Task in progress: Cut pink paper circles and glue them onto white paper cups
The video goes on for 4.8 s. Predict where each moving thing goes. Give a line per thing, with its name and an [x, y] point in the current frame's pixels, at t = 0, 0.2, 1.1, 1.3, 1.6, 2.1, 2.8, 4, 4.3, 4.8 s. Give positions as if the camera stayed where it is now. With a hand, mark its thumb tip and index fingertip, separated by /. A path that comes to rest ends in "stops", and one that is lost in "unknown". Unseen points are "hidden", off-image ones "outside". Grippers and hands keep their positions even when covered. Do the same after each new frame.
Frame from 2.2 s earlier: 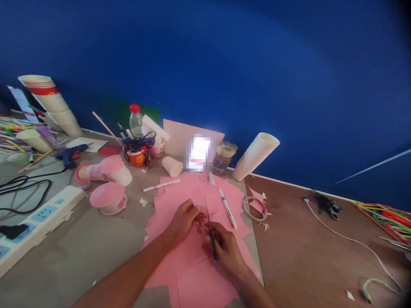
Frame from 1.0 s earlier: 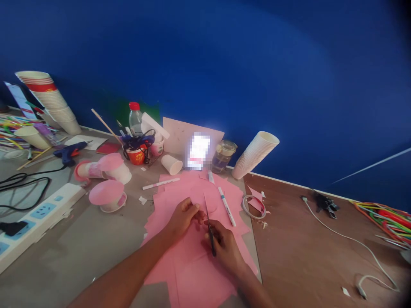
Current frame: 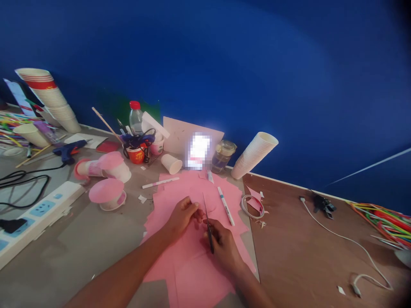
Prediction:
black-handled scissors: [209, 227] [209, 226] [209, 226] [209, 226] [209, 226] [209, 226] [209, 229] [214, 217] stops
pink paper circle: [201, 206] [201, 205] [201, 206] [201, 206] [201, 206] [201, 205] [199, 204] [192, 201] [197, 204] [198, 205]
left hand: [200, 203]/[198, 209] [200, 203]/[197, 209] [200, 203]/[198, 210] [199, 203]/[198, 210] [199, 204]/[198, 209] [199, 204]/[198, 210] [197, 200]/[196, 205] [187, 193]/[187, 198] [196, 199]/[194, 205] [198, 201]/[195, 208]
right hand: [208, 233]/[203, 223] [208, 232]/[202, 222] [207, 232]/[202, 222] [207, 233]/[202, 222] [208, 233]/[203, 222] [208, 233]/[203, 221] [206, 235]/[203, 225] [217, 226]/[216, 216] [215, 229]/[213, 217] [221, 224]/[216, 213]

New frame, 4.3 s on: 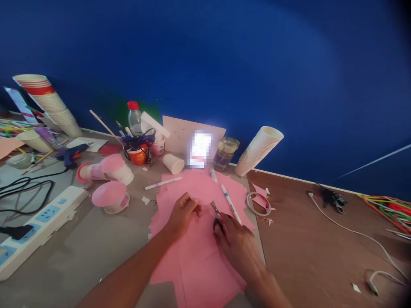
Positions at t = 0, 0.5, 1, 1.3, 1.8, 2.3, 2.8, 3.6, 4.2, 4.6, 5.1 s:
pink paper circle: [200, 204] [202, 205] [218, 208] [217, 210] [214, 214] [213, 218] [217, 219] [213, 221] [215, 219] [213, 215] [210, 213]
left hand: [199, 199]/[197, 205] [201, 200]/[199, 208] [214, 214]/[212, 220] [213, 212]/[214, 217] [214, 215]/[212, 215] [215, 220]/[211, 226] [217, 223]/[215, 223] [216, 227]/[215, 221] [217, 223]/[211, 226] [215, 219]/[209, 222] [214, 215]/[206, 219]
right hand: [220, 228]/[218, 216] [226, 223]/[220, 212] [226, 216]/[225, 221] [223, 217]/[221, 221] [220, 216]/[220, 223] [215, 222]/[215, 225] [222, 225]/[216, 233] [223, 232]/[220, 240] [222, 226]/[214, 228] [224, 220]/[224, 226] [217, 217]/[218, 222]

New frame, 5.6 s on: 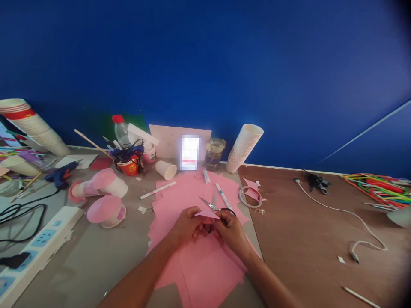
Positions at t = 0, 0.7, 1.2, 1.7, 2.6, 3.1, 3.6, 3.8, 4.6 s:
pink paper circle: [207, 214] [190, 199] [185, 191] stops
white glue stick: [206, 175] [206, 175] [203, 173] [199, 196] [196, 199] [193, 206] [195, 205] [196, 205] [199, 205]
left hand: [210, 220]/[205, 222] [190, 201]/[190, 205] [186, 197]/[179, 186] [192, 206]/[192, 193] [192, 204]/[192, 197] [196, 208]/[196, 203] [197, 209]/[199, 207] [197, 209]/[199, 208] [197, 203]/[193, 215]
right hand: [215, 219]/[215, 226] [221, 196]/[219, 192] [205, 177]/[204, 172] [202, 190]/[202, 195] [202, 193]/[199, 195] [198, 197]/[196, 201] [199, 196]/[201, 204] stops

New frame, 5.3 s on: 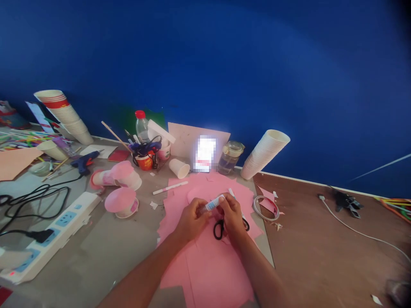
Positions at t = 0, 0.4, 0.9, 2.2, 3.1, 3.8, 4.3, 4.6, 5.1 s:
white glue stick: [214, 203] [216, 202] [219, 202] [222, 202] [219, 203] [217, 200] [217, 204] [217, 201] [254, 190]
left hand: [210, 212]/[208, 207] [209, 213]/[206, 206] [208, 209]/[208, 211] [209, 205]/[211, 223] [209, 205]/[209, 226] [209, 212]/[207, 216] [211, 214]/[207, 220] [211, 214]/[208, 220] [219, 218]/[218, 240]
right hand: [220, 197]/[218, 204] [211, 202]/[209, 204] [213, 200]/[212, 205] [216, 199]/[216, 206] [215, 199]/[215, 208] [214, 199]/[209, 204] [224, 194]/[217, 200] [214, 198]/[210, 206] [253, 183]/[245, 195]

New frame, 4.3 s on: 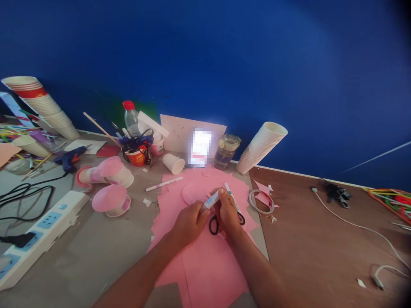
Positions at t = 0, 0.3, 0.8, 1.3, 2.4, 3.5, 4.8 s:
white glue stick: [212, 200] [212, 196] [249, 185] [217, 192] [198, 199] stops
left hand: [206, 210]/[202, 216] [207, 210]/[203, 216] [214, 215]/[213, 236] [203, 203]/[203, 201] [199, 202]/[195, 198] [196, 198]/[193, 196] [195, 196]/[191, 197]
right hand: [219, 190]/[212, 195] [209, 194]/[205, 202] [249, 177]/[240, 190] [222, 187]/[216, 188] [210, 194]/[203, 196] [206, 194]/[206, 201] [205, 193]/[202, 209]

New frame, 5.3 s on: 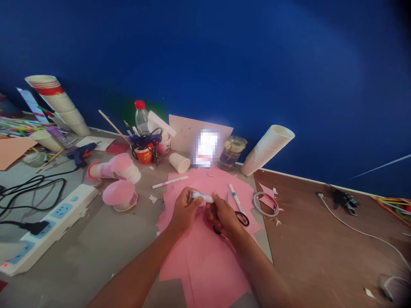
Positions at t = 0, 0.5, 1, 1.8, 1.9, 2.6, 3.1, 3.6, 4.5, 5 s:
white glue stick: [202, 197] [203, 198] [203, 197] [203, 199] [202, 198] [204, 197] [225, 190] [206, 195] [200, 196] [201, 196]
left hand: [201, 196]/[198, 196] [204, 198]/[200, 197] [203, 199]/[199, 198] [203, 200]/[200, 198] [203, 199]/[199, 198] [205, 200]/[201, 197] [192, 189]/[196, 190] [208, 200]/[208, 193] [201, 197]/[202, 195] [202, 198]/[202, 197]
right hand: [212, 191]/[208, 207] [215, 190]/[207, 202] [214, 191]/[206, 199] [213, 190]/[208, 206] [213, 193]/[206, 198] [211, 202]/[209, 200] [231, 186]/[231, 190] [211, 198]/[208, 198] [209, 196]/[208, 204] [210, 196]/[208, 203]

